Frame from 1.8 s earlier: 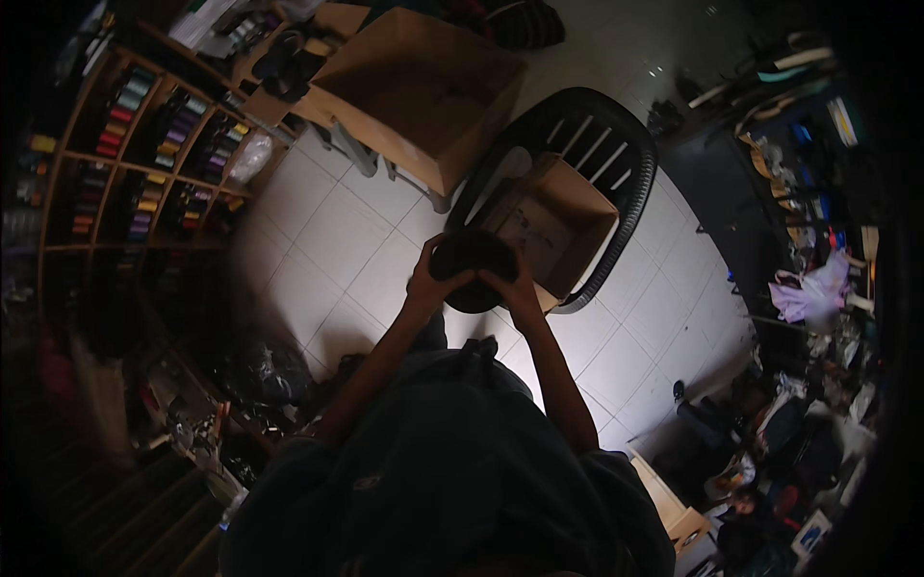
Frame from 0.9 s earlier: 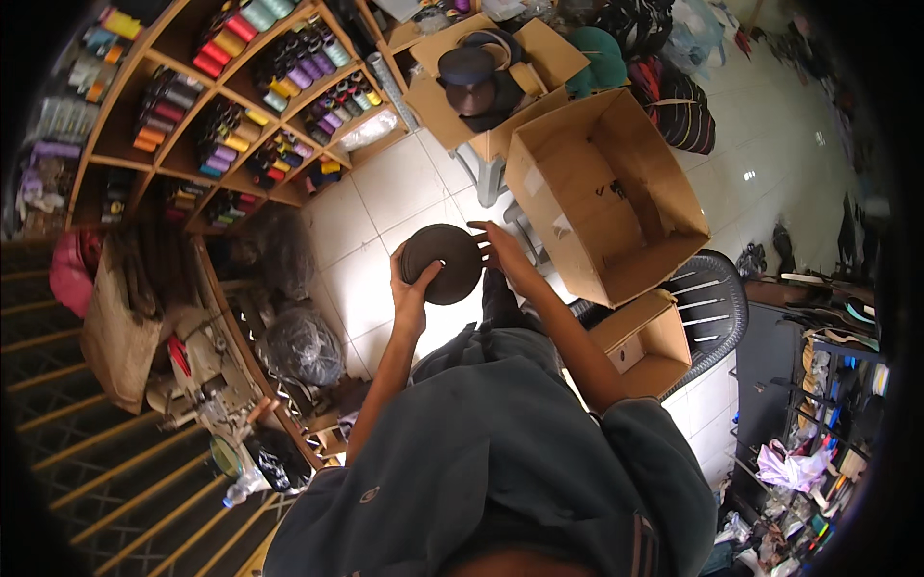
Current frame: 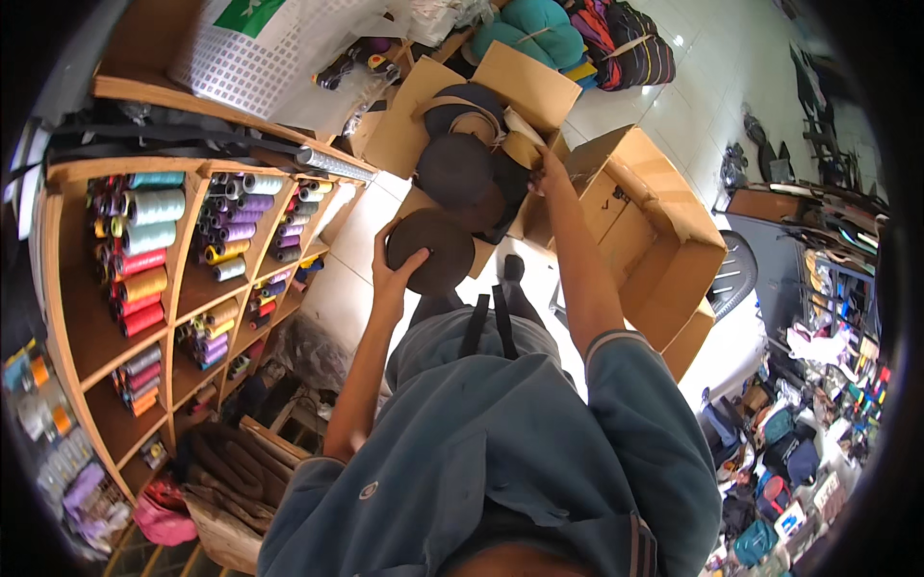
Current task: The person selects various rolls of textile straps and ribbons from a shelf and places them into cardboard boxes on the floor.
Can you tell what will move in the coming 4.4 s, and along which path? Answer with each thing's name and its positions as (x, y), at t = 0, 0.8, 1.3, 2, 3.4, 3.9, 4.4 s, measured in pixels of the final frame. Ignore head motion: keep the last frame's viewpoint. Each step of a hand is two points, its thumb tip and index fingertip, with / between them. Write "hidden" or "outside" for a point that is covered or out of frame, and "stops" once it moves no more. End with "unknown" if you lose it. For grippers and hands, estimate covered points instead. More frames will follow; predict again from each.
dark brown webbing roll: (430, 251) (439, 210) (480, 232) (547, 288) (606, 491) (639, 502) (689, 483)
tan webbing roll: (523, 146) (452, 204) (488, 250) (543, 298) (599, 510) (635, 516) (688, 492)
left hand: (428, 251)/(402, 221) (422, 172)/(438, 164) (481, 210)/(484, 200) (529, 286)/(528, 245) unknown
right hand: (534, 138)/(532, 157) (462, 199)/(497, 177) (489, 260)/(513, 227) (570, 318)/(593, 284) (596, 515)/(608, 498) (630, 522)/(634, 508) (686, 497)/(686, 488)

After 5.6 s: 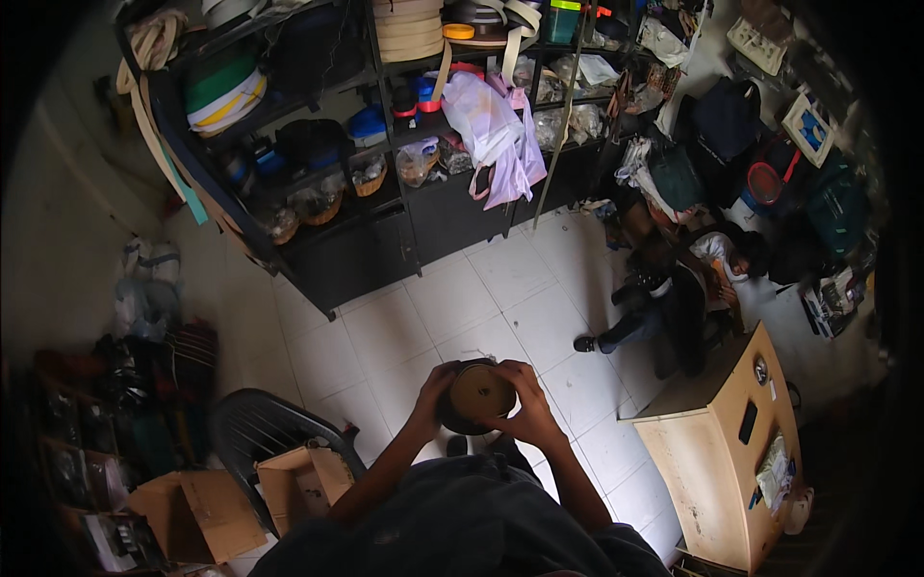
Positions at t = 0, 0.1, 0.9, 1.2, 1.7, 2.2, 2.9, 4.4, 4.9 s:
dark brown webbing roll: (462, 402) (463, 370) (470, 228) (455, 196) (455, 164) (456, 123) (495, 44) (490, 7) (453, 25)
tan webbing roll: (482, 392) (489, 354) (494, 63) (469, 25) (455, 24) stops
left hand: (450, 373)/(459, 364) (449, 346)/(457, 336) (446, 223)/(448, 222) (436, 193)/(438, 193) (440, 160)/(442, 161) (433, 122)/(437, 124) (487, 69)/(463, 42) (472, 22)/(458, 8) (431, 50)/(417, 21)
right hand: (480, 420)/(493, 369) (486, 381)/(500, 330) (489, 77)/(504, 57) (463, 30)/(480, 19) (449, 31)/(463, 19) (471, 111)/(460, 82) (501, 73)/(512, 42) (511, 29)/(501, 8) (456, 44)/(452, 23)

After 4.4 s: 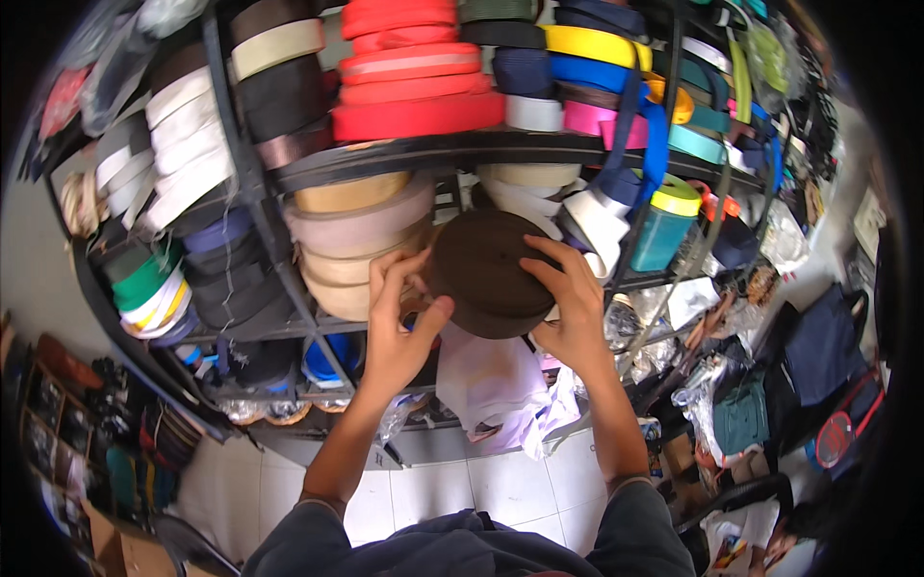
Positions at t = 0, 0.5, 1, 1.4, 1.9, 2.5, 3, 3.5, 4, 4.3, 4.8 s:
dark brown webbing roll: (491, 271) (358, 359) (161, 377) (71, 288) (102, 226) (70, 274) hidden hidden hidden hidden hidden
left hand: (446, 302)/(427, 255) (321, 399)/(291, 334) (166, 402)/(133, 353) (71, 317)/(55, 290) (95, 245)/(97, 212) (95, 327)/(72, 303) outside unknown
right hand: (541, 309)/(524, 263) (392, 365)/(386, 320) (205, 376)/(189, 326) (165, 344)/(157, 302) (170, 358)/(157, 337) (153, 394)/(143, 381) (178, 576)/(176, 575) unknown

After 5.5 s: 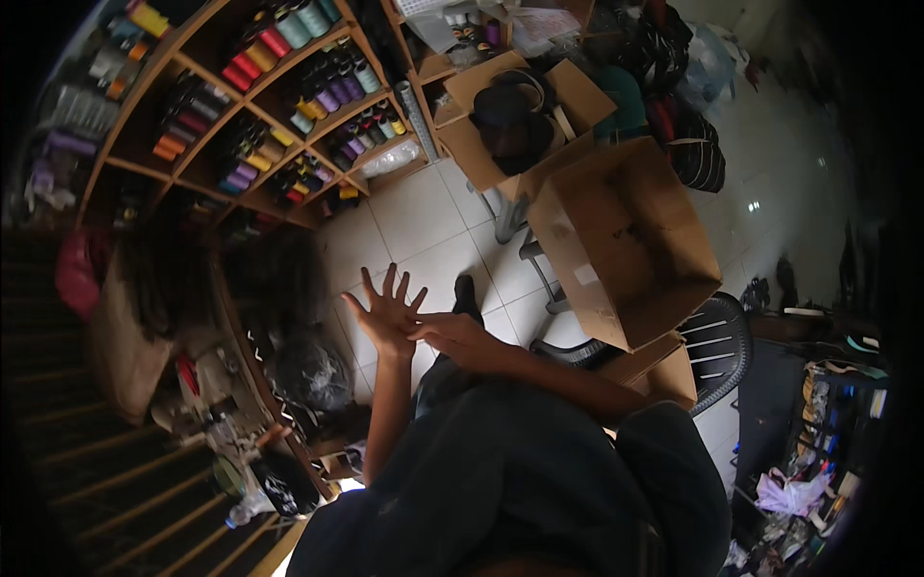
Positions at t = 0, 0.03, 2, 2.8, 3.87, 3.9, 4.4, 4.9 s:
black webbing roll: (498, 108) (498, 108) (511, 152) (495, 146) (496, 163) (497, 166) hidden hidden
glossy maroon-brown strap roll: (507, 141) (507, 141) (511, 121) (514, 136) (512, 180) (512, 182) (505, 149) (494, 128)
wide black strap roll: (534, 136) (534, 136) (534, 136) (534, 136) (525, 150) (525, 149) (510, 137) (494, 129)
left hand: (343, 295)/(370, 267) (348, 277)/(376, 252) (501, 155)/(512, 138) (510, 145)/(537, 143) (521, 152)/(545, 147) (520, 151)/(544, 146) (524, 120)/(539, 124) (507, 112)/(531, 113)
right hand: (425, 340)/(412, 335) (427, 324)/(415, 321) (541, 226)/(531, 202) (541, 218)/(535, 183) (531, 241)/(532, 208) (532, 242)/(533, 209) (536, 199)/(530, 171) (525, 172)/(515, 149)

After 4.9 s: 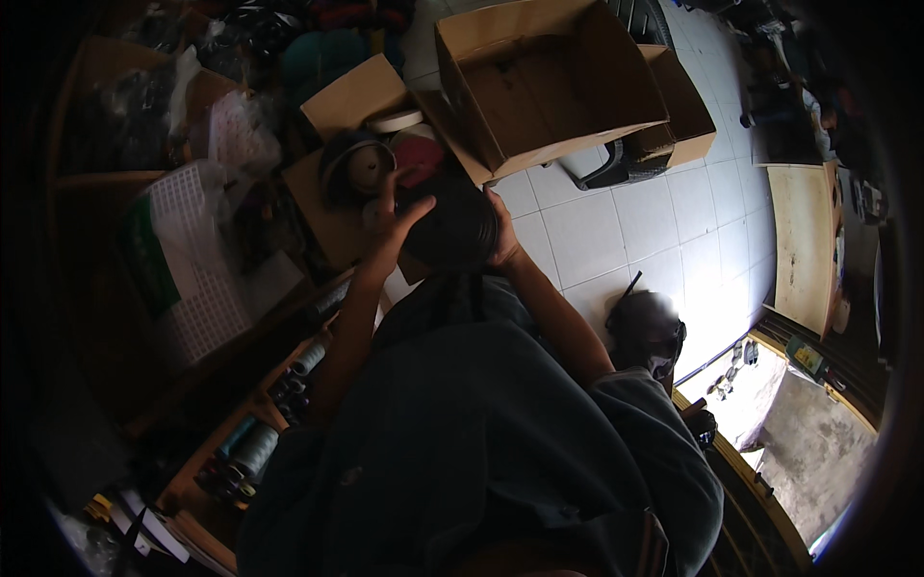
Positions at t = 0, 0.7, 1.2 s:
glossy maroon-brown strap roll: (471, 226) (387, 282) (392, 285)
wide black strap roll: (448, 221) (365, 289) (371, 291)
left hand: (432, 202)/(420, 169) (340, 311)/(342, 296) (337, 311)/(346, 294)
right hand: (488, 188)/(449, 193) (427, 206)/(432, 179) (469, 207)/(447, 176)

